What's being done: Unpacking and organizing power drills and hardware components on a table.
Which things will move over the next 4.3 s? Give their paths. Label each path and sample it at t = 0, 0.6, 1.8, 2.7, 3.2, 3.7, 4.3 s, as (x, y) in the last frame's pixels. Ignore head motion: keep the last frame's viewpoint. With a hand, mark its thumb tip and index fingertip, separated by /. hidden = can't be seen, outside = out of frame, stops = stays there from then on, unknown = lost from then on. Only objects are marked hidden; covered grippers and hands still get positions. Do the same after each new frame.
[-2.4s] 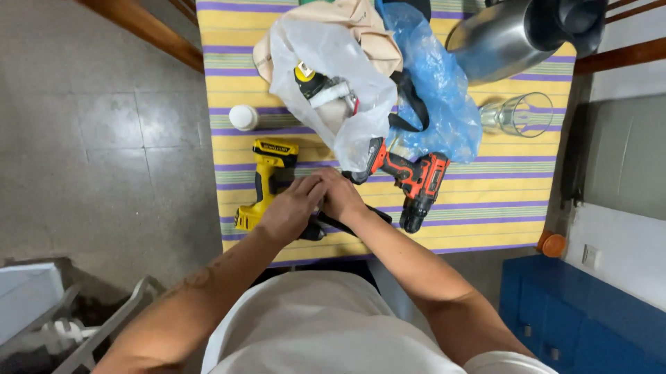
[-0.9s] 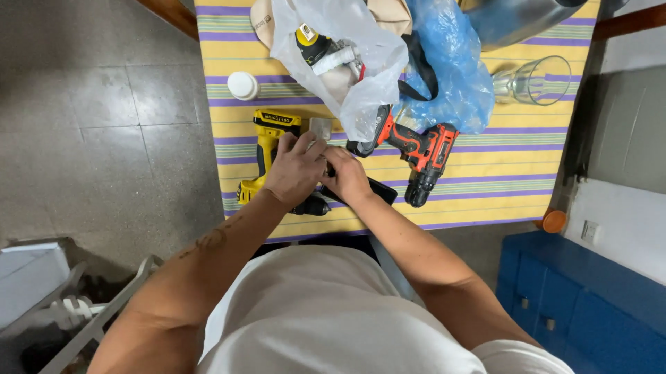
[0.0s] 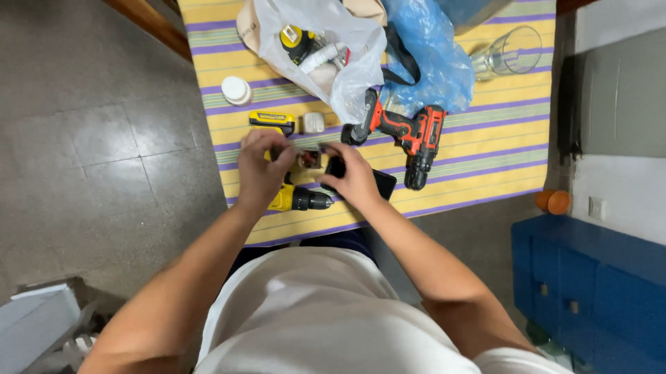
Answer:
yellow cordless drill: (279, 189) (273, 178) (201, 258) (173, 287) (180, 264) (183, 280) (205, 236)
drill bit with red collar: hidden (361, 197) hidden (259, 221) (282, 209) (285, 194) hidden
left hand: (297, 151)/(292, 150) (269, 181)/(287, 178) (232, 276)/(238, 248) (228, 297)/(228, 282) (228, 283)/(234, 254) (253, 257)/(254, 240) (261, 206)/(266, 197)
right hand: (316, 179)/(326, 144) (374, 178)/(364, 189) (241, 267)/(233, 228) (309, 193)/(264, 221) (332, 165)/(287, 196) (325, 151)/(279, 190) (253, 156)/(277, 173)

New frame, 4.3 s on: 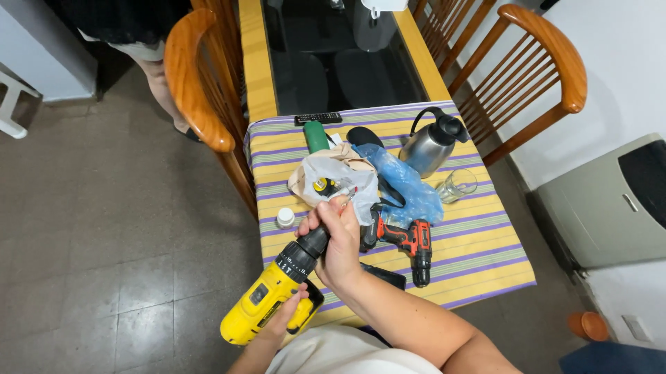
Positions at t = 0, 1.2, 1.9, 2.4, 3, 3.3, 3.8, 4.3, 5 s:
yellow cordless drill: (274, 289) (296, 307) (303, 306) (298, 307) (292, 314) (289, 316) (294, 320) (308, 315) (314, 311)
drill bit with red collar: hidden (342, 219) (349, 222) (349, 224) (342, 236) (327, 255) (338, 281) (341, 271) (344, 265)
left hand: (301, 293)/(304, 287) (310, 317)/(296, 295) (319, 310)/(308, 298) (315, 308)/(308, 303) (302, 321)/(299, 306) (282, 325)/(287, 301) (291, 317)/(296, 310) (298, 320)/(307, 305) (302, 322)/(313, 300)
right hand: (323, 202)/(331, 213) (315, 216)/(325, 217) (320, 226)/(324, 226) (321, 232)/(322, 226) (319, 242)/(337, 246) (337, 272)/(337, 272) (431, 247)/(439, 240) (445, 255)/(456, 249) (469, 246)/(482, 244)

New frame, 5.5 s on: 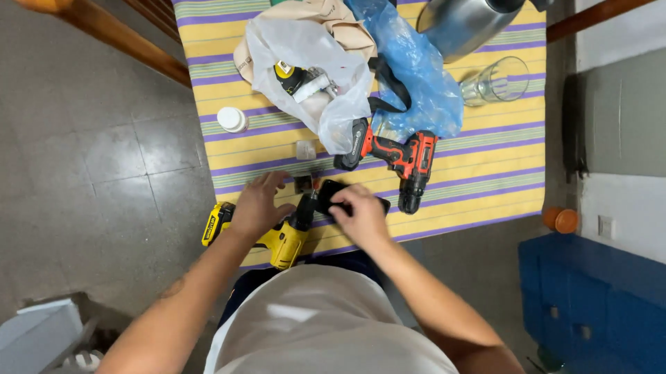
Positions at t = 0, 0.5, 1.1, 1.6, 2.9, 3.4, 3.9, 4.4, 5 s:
small translucent bit container: (304, 184) (308, 191) (288, 210) (290, 216) (298, 232) (305, 209) (311, 213) (309, 242) (298, 261)
left hand: (293, 210)/(287, 178) (303, 204)/(293, 184) (282, 223)/(278, 194) (280, 229)/(270, 199) (298, 244)/(295, 204) (287, 232)/(281, 211) (284, 248)/(301, 228) (267, 279)/(289, 266) (251, 311)/(282, 294)
right hand: (334, 208)/(337, 197) (310, 199)/(311, 177) (286, 227)/(291, 195) (285, 221)/(289, 197) (293, 211)/(303, 205) (280, 216)/(323, 191) (295, 217)/(325, 213) (290, 241)/(330, 229) (285, 269)/(318, 254)

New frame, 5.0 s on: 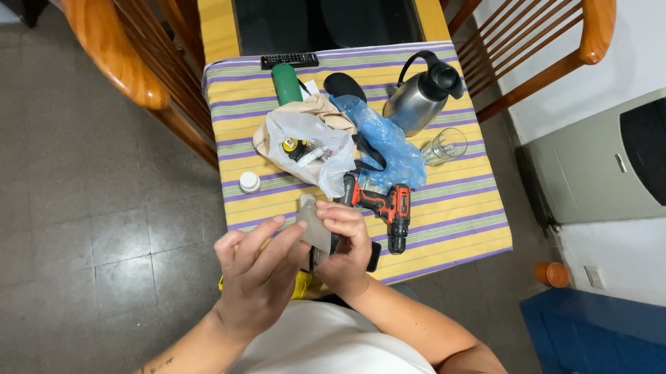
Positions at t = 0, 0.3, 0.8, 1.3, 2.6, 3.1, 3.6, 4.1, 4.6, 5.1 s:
small translucent bit container: (315, 230) (314, 233) (307, 230) (299, 262) (301, 284) (302, 286) (302, 273) (300, 262) (282, 218) (283, 215)
left hand: (288, 254)/(306, 249) (295, 254)/(303, 250) (283, 236)/(291, 239) (296, 286)/(287, 273) (292, 300)/(292, 298) (292, 305)/(284, 304) (281, 274)/(280, 275) (255, 274)/(256, 265) (254, 263)/(254, 265) (287, 253)/(279, 253)
right hand: (306, 241)/(328, 226) (306, 240)/(326, 223) (307, 237)/(320, 224) (302, 284)/(297, 245) (307, 279)/(295, 271) (307, 289)/(298, 272) (313, 286)/(303, 256) (294, 277)/(290, 243) (280, 230)/(284, 211) (289, 267)/(293, 233)

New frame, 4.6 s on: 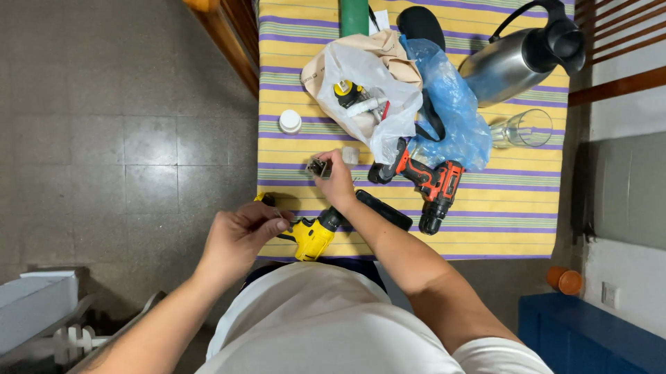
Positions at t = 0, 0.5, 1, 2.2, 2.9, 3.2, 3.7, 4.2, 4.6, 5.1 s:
red and black cordless drill: (428, 181) (428, 181) (428, 181) (340, 194) (283, 234) (286, 232) (288, 234) (288, 236) (300, 242) (308, 240)
silver driver bit: (281, 217) hidden hidden (540, 191) hidden hidden hidden hidden (391, 152) (386, 148)
left hand: (290, 218)/(289, 219) (327, 215)/(318, 212) (388, 209)/(397, 190) (362, 228)/(371, 201) (299, 238)/(317, 214) (314, 233)/(316, 235) (317, 234)/(320, 235) (320, 236)/(322, 244) (335, 257)/(322, 237) (308, 223)/(300, 227)
right hand: (315, 179)/(324, 161) (322, 226)/(333, 191) (436, 225)/(429, 220) (596, 188)/(542, 184) (428, 152)/(369, 182) (422, 158)/(379, 196) (423, 157)/(380, 196) (384, 158)/(375, 196) (352, 184)/(356, 162) (357, 183)/(354, 163)

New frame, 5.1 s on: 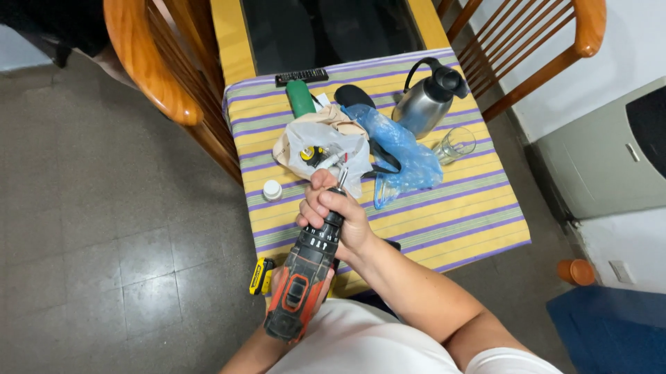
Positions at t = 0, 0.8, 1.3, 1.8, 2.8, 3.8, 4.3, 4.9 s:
yellow cordless drill: (262, 277) (262, 277) (262, 277) (262, 277) (310, 273) stops
red and black cordless drill: (306, 272) (312, 269) (296, 281) (273, 321) (461, 229) (449, 233) (441, 226) (441, 226)
black smartphone: (390, 246) (390, 246) (390, 246) (390, 246) (390, 246) (378, 215) (370, 225) (370, 225)
silver driver bit: (342, 178) (352, 178) (342, 186) (318, 228) (458, 181) (426, 189) (418, 186) (407, 181)
left hand: (305, 264)/(298, 270) (342, 273)/(327, 271) (350, 308)/(335, 303) (275, 299)/(278, 306) (336, 271)/(332, 248) (395, 247)/(398, 241) (293, 250)/(296, 244) (307, 227)/(309, 207)
right hand: (321, 196)/(316, 185) (329, 198)/(334, 193) (305, 223)/(310, 215) (288, 250)/(297, 244) (425, 206)/(437, 200) (416, 209)/(430, 207) (392, 182)/(400, 176) (339, 217)/(326, 197)

